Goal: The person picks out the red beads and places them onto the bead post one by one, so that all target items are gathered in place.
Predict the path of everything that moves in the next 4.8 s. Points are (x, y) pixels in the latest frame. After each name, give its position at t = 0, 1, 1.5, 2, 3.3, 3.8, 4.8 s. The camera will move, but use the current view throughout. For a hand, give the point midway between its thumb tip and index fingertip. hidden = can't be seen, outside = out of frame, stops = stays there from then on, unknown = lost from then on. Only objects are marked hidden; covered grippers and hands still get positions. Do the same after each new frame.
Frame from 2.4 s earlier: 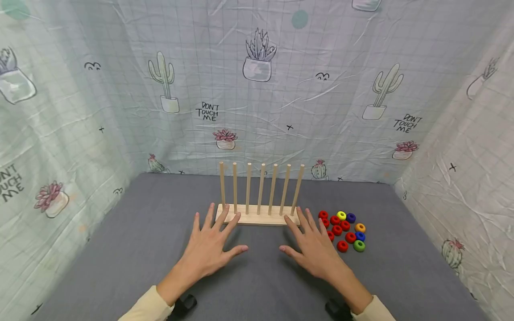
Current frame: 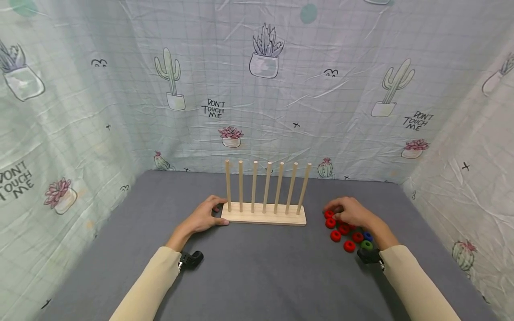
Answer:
red bead: (329, 214) (330, 211) (329, 207) (327, 206) (309, 206) (301, 205) (283, 194)
right hand: (328, 214) (328, 211) (327, 209) (324, 207) (306, 210) (299, 208) (281, 198)

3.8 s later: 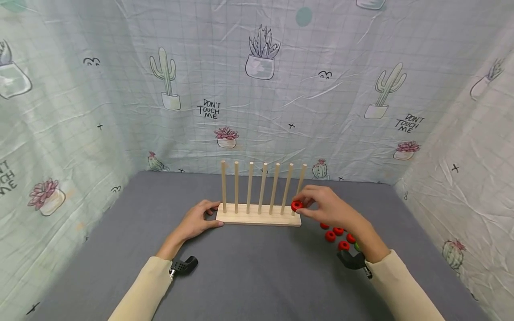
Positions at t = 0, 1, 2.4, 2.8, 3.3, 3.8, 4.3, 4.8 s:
red bead: (296, 205) (279, 195) (254, 179) (251, 176) (246, 171) (240, 167) (235, 162) (230, 159)
right hand: (295, 209) (277, 199) (252, 182) (248, 179) (243, 175) (237, 170) (231, 164) (226, 161)

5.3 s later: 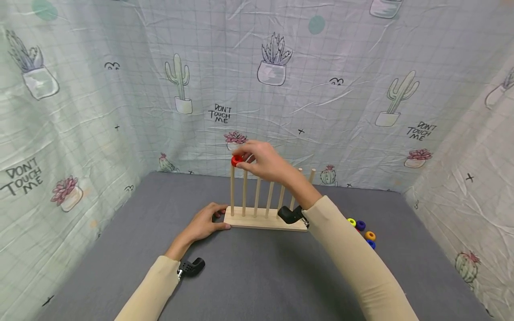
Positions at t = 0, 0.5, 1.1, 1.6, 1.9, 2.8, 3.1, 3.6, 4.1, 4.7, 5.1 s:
red bead: (236, 160) (233, 161) (233, 164) (232, 165) (233, 166) (233, 166) (232, 213) stops
right hand: (233, 162) (229, 164) (228, 166) (229, 167) (229, 167) (229, 168) (230, 168) (235, 166) (244, 174) (258, 193) (271, 206)

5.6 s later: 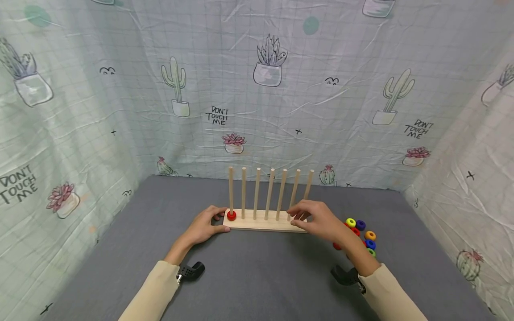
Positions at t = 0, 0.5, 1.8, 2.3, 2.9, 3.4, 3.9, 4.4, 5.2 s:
red bead: hidden hidden (332, 230) (331, 228) (329, 224) (324, 222) (318, 219) (308, 219) (293, 215)
right hand: (287, 220) (311, 221) (330, 230) (330, 230) (327, 226) (322, 223) (316, 222) (306, 221) (289, 218)

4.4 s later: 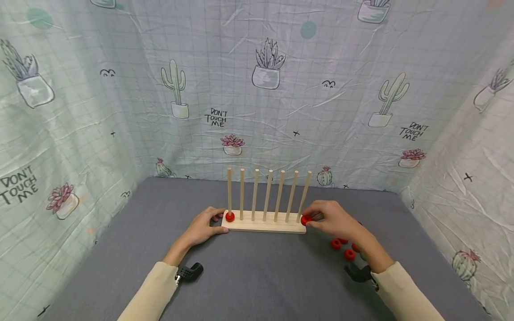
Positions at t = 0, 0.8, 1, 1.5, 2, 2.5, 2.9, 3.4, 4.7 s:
red bead: (306, 219) (291, 215) (287, 215) (282, 211) (277, 209) (269, 204) (262, 201) (255, 196) (239, 180)
right hand: (304, 222) (287, 218) (284, 217) (278, 213) (274, 211) (266, 207) (259, 205) (251, 200) (235, 182)

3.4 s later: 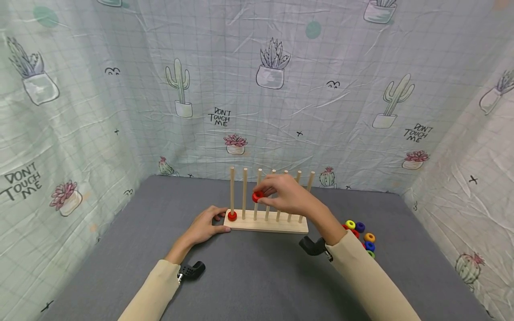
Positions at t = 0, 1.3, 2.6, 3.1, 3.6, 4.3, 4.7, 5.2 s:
red bead: (258, 196) (242, 180) (235, 167) stops
right hand: (254, 199) (238, 181) (231, 168) stops

